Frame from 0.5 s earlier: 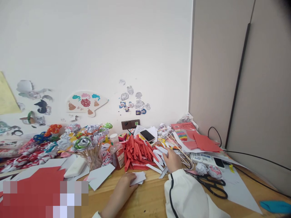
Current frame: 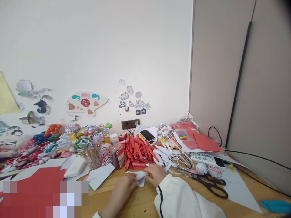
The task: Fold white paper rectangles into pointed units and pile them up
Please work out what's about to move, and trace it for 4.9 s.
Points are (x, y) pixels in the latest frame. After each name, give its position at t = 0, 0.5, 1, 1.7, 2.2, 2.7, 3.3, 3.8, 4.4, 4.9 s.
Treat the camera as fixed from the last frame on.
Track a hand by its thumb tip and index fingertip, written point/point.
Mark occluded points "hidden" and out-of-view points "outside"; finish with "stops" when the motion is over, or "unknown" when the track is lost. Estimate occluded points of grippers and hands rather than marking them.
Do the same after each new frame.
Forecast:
white paper rectangle: (139, 178) (139, 180) (139, 177) (133, 181) (133, 183) (136, 185) (138, 185) (138, 185) (141, 177) (142, 172)
right hand: (146, 177)/(144, 172) (146, 178)/(144, 177) (144, 179)/(143, 174) (144, 175)/(139, 166) (142, 178)/(139, 176) (143, 175)/(143, 175) (143, 172)/(144, 173) (143, 171)/(146, 173) (148, 165)/(149, 168) (150, 161)/(151, 163)

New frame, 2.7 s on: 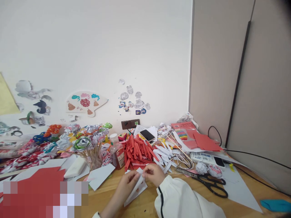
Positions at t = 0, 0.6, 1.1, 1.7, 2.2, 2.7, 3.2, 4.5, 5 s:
white paper rectangle: (136, 185) (138, 185) (138, 186) (141, 177) (142, 172) (142, 172) (142, 170) (142, 182) (142, 174)
left hand: (141, 174)/(141, 181) (143, 175)/(143, 181) (144, 177)/(143, 181) (143, 185)/(140, 185) (140, 176)/(137, 179) (140, 177)/(137, 179) (140, 174)/(137, 178) stops
right hand: (143, 175)/(143, 175) (143, 172)/(144, 173) (143, 171)/(146, 173) (148, 165)/(149, 168) (150, 161)/(151, 163) (150, 160)/(151, 163) (148, 163)/(147, 166) (146, 168)/(145, 172) (146, 164)/(145, 170)

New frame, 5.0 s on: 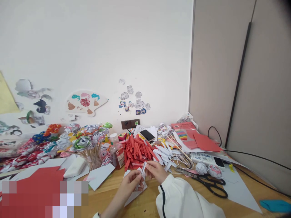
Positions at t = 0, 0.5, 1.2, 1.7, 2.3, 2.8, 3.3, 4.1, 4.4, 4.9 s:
white paper rectangle: (142, 174) (139, 181) (139, 186) (139, 187) (138, 186) (144, 189) (144, 191) (145, 193) (146, 193) (146, 190)
left hand: (142, 174)/(143, 176) (142, 176)/(144, 176) (142, 173)/(143, 178) (143, 174)/(144, 178) (141, 173)/(142, 176) (141, 172)/(143, 176) (141, 174)/(142, 180) (141, 175)/(140, 181) (142, 175)/(140, 183) (142, 176)/(140, 180)
right hand: (146, 164)/(144, 170) (144, 167)/(142, 177) (141, 171)/(143, 173) (142, 170)/(145, 174) (142, 174)/(141, 170) (143, 174)/(141, 173) (142, 175)/(140, 175) (143, 176)/(141, 175) (144, 177)/(143, 179) (143, 174)/(145, 179)

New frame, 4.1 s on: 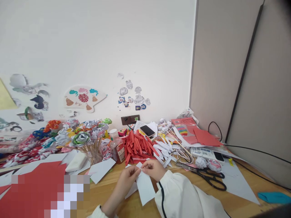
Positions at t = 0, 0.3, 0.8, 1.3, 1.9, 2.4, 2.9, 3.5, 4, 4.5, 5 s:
white paper rectangle: (145, 187) (146, 186) (146, 184) (142, 172) (142, 169) (142, 179) (142, 181) (145, 179) (145, 181) (144, 182) (142, 184)
left hand: (141, 169)/(141, 175) (142, 169)/(141, 177) (142, 170)/(141, 174) (136, 165)/(136, 170) (145, 173)/(144, 170) (141, 167)/(141, 173) (143, 168)/(142, 174) (138, 164)/(146, 171) (143, 170)/(144, 176) (145, 173)/(142, 176) (144, 173)/(145, 175)
right hand: (143, 170)/(142, 170) (144, 171)/(144, 173) (144, 168)/(145, 173) (145, 167)/(147, 171) (146, 161)/(147, 163) (144, 166)/(139, 164) (142, 167)/(142, 167) (143, 169)/(142, 166) (142, 170)/(142, 169) stops

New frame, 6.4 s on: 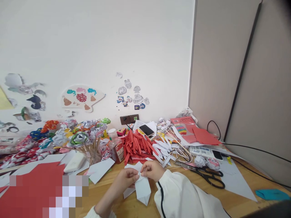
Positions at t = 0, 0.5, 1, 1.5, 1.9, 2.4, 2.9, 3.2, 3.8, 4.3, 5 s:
white paper rectangle: (143, 188) (143, 189) (142, 185) (143, 181) (139, 167) (139, 167) (140, 170) (140, 172) (141, 173) (140, 170) (141, 171)
left hand: (142, 175)/(141, 178) (142, 175)/(140, 179) (140, 169)/(138, 175) (140, 169)/(138, 174) (135, 165)/(131, 169) (135, 164)/(137, 161) (137, 165)/(137, 164) (139, 169)/(138, 169) (139, 169)/(137, 172) (138, 168)/(136, 171) (143, 169)/(140, 170)
right hand: (142, 175)/(141, 173) (141, 175)/(141, 174) (141, 171)/(142, 175) (142, 170)/(142, 173) (144, 164)/(145, 163) (145, 163)/(144, 160) (146, 166)/(143, 164) (144, 168)/(143, 167) (144, 169)/(143, 168) (146, 165)/(145, 160) (141, 178)/(138, 164)

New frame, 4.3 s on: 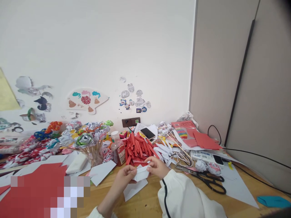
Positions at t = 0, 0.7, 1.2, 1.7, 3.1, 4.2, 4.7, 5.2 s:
white paper rectangle: (141, 173) (142, 174) (141, 167) (141, 169) stops
left hand: (140, 171)/(137, 173) (144, 172)/(141, 173) (137, 166)/(133, 167) (137, 168)/(137, 166) (140, 170)/(139, 170) stops
right hand: (147, 168)/(146, 162) (142, 182)/(140, 167) (146, 166)/(147, 165) (147, 166)/(146, 164) (145, 170)/(143, 171) (144, 168)/(143, 171) (143, 171)/(142, 170) (143, 172)/(142, 171)

